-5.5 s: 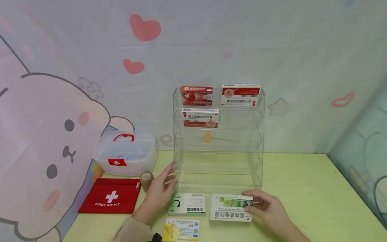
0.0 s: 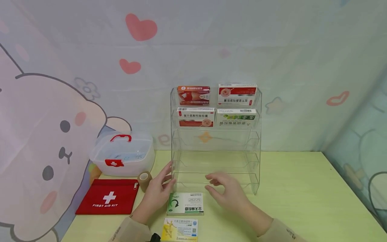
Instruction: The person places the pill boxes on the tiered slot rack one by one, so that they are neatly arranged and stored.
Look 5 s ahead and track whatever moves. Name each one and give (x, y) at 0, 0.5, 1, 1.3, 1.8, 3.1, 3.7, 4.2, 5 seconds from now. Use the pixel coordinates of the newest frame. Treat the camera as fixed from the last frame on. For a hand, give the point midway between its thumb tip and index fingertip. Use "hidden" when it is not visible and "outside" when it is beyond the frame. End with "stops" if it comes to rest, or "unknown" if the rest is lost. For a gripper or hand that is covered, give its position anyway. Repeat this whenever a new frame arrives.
green and white pill box with circular arrow: (185, 204) (185, 204) (185, 204) (185, 204) (186, 203) (190, 201) (203, 173) (211, 146) (203, 135)
right hand: (204, 179) (197, 189) (196, 191) (196, 193) (195, 197) (200, 190) (213, 169) (220, 145) (212, 133)

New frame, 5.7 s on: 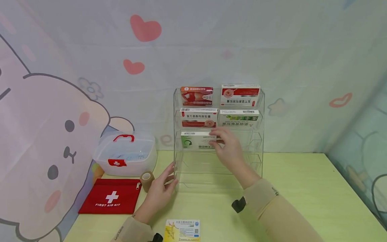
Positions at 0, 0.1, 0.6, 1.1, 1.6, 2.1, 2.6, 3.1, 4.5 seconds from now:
right hand: (207, 137) (206, 138) (206, 138) (206, 137) (208, 139) (204, 160) (195, 190) (194, 202) (190, 220)

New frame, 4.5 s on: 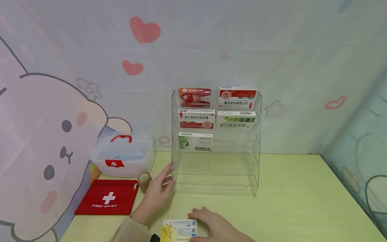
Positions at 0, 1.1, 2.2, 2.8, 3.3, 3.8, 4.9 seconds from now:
yellow and white pill box: (179, 231) (182, 232) (201, 203) (219, 170) (229, 147) (238, 134) (236, 141)
right hand: (188, 220) (191, 220) (208, 194) (227, 166) (236, 147) (244, 135) (241, 139)

